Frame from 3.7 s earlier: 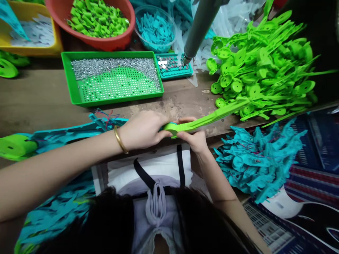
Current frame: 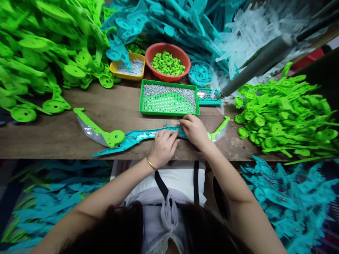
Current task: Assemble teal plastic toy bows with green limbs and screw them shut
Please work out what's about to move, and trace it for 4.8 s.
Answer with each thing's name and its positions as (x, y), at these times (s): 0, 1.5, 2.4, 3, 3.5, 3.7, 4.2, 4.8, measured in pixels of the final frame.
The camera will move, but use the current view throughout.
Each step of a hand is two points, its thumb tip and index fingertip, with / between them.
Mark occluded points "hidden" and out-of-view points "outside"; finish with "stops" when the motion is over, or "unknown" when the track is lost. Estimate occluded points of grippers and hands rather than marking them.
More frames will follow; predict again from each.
left hand: (178, 140)/(179, 133) (172, 137)/(173, 134) (177, 132)/(178, 134) stops
right hand: (182, 123)/(177, 123) (177, 133)/(175, 133) (184, 131)/(183, 131) (183, 132)/(182, 132) (184, 131)/(182, 133) (184, 130)/(183, 132) (186, 137)/(183, 134) (197, 138)/(195, 138)

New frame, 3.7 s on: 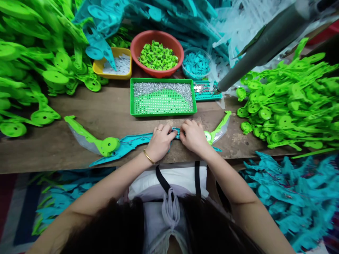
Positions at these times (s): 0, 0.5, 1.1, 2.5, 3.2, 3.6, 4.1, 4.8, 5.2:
right hand: (181, 131)/(180, 132) (183, 139)/(180, 135) (195, 138)/(193, 137) (187, 133)/(184, 133) (196, 140)/(195, 142) (196, 140)/(193, 141) (196, 141)/(194, 142) (190, 140)/(189, 139) (180, 138)/(177, 135)

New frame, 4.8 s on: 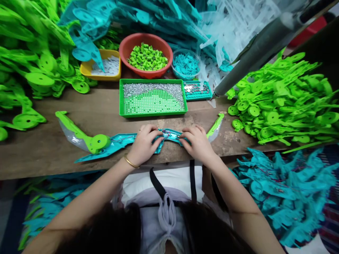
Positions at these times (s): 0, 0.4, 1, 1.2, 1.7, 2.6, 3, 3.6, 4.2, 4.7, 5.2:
left hand: (163, 137)/(162, 135) (166, 135)/(165, 135) (164, 142)/(163, 134) (168, 143)/(167, 136) (160, 139)/(162, 136) (170, 141)/(171, 133) (170, 140)/(171, 132) (170, 140)/(171, 133) (159, 121)/(161, 110) outside outside
right hand: (181, 139)/(180, 138) (170, 137)/(168, 134) (168, 141)/(167, 135) (171, 140)/(169, 134) (171, 139)/(168, 135) (188, 141)/(187, 142) (189, 140)/(188, 143) (184, 148)/(182, 141) (189, 136)/(187, 127) (184, 108)/(180, 103) (168, 114)/(163, 111)

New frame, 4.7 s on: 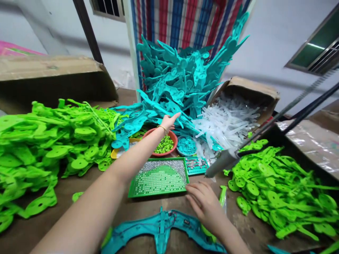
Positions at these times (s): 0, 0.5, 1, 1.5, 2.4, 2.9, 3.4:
teal bow cover shell: (159, 109) (155, 107) (133, 106) (111, 122) (81, 141) (76, 189) (70, 252)
small green plastic peg: hidden hidden hidden hidden (123, 186) (130, 183) outside
left hand: (181, 114)/(174, 117) (143, 98)/(146, 97) (96, 147)/(110, 128) (91, 168)/(104, 157) (84, 171)/(112, 163) unknown
right hand: (189, 195)/(184, 190) (174, 201)/(170, 196) (150, 138)/(151, 134) (158, 144)/(158, 143) (124, 186)/(121, 184) (129, 180)/(129, 184) (157, 147)/(155, 148)

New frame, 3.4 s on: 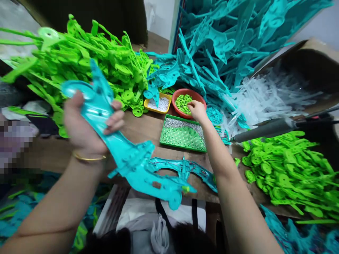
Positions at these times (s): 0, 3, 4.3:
teal bow cover shell: (131, 161) (160, 196) (168, 210)
small green plastic peg: (186, 189) (202, 241) (191, 252)
small green plastic peg: (189, 105) hidden (166, 151)
left hand: (87, 98)/(112, 102) (136, 148)/(148, 150) (156, 153)/(164, 148)
right hand: (188, 108)/(185, 109) (212, 103)/(206, 99) (166, 151)/(168, 151)

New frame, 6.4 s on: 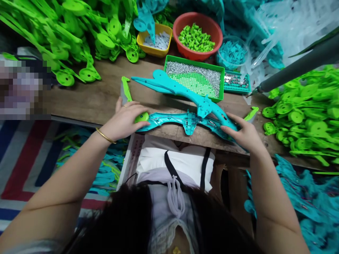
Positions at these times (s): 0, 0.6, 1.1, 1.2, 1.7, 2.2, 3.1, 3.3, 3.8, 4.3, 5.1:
teal bow base shell with wiring: (189, 121) (189, 126) (189, 126) (189, 126) (189, 126) (189, 126) (183, 119) (184, 118) (181, 114) (184, 117) (198, 128)
green bow limb with clear blade: (250, 115) (250, 115) (250, 115) (250, 115) (250, 115) (250, 115) (268, 119) (275, 113) (269, 110) (275, 113) (296, 115)
teal bow cover shell: (203, 106) (191, 119) (191, 120) (189, 121) (189, 121) (190, 121) (200, 115) (202, 114) (198, 111) (200, 114) (210, 123)
left hand: (150, 123)/(150, 114) (118, 121)/(127, 129) (118, 118)/(129, 126) (121, 118)/(131, 126) (121, 120)/(131, 127) (118, 116)/(117, 116) (240, 131)/(223, 127) (240, 131)/(223, 125) (242, 126)/(224, 121) (248, 130)/(230, 124) (224, 108)/(209, 110)
right hand: (223, 127)/(226, 114) (220, 132)/(218, 116) (218, 131)/(215, 114) (216, 131)/(214, 115) (214, 130)/(213, 115) (211, 133)/(212, 118) (250, 135)/(240, 134) (248, 136)/(242, 134) (254, 140)/(245, 140) (252, 136)/(238, 135) (261, 138)/(248, 138)

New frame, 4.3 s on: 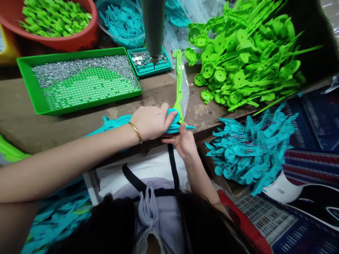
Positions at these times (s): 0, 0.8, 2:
teal bow base shell with wiring: (110, 130) (138, 131) (153, 115)
green bow limb with clear blade: (180, 88) (187, 87) (131, 97)
teal bow cover shell: (110, 125) (134, 127) (138, 116)
left hand: (177, 113)/(164, 112) (131, 106)/(127, 110) (95, 133)/(96, 139)
right hand: (179, 120)/(175, 121) (190, 117)/(185, 119) (75, 168)/(101, 167)

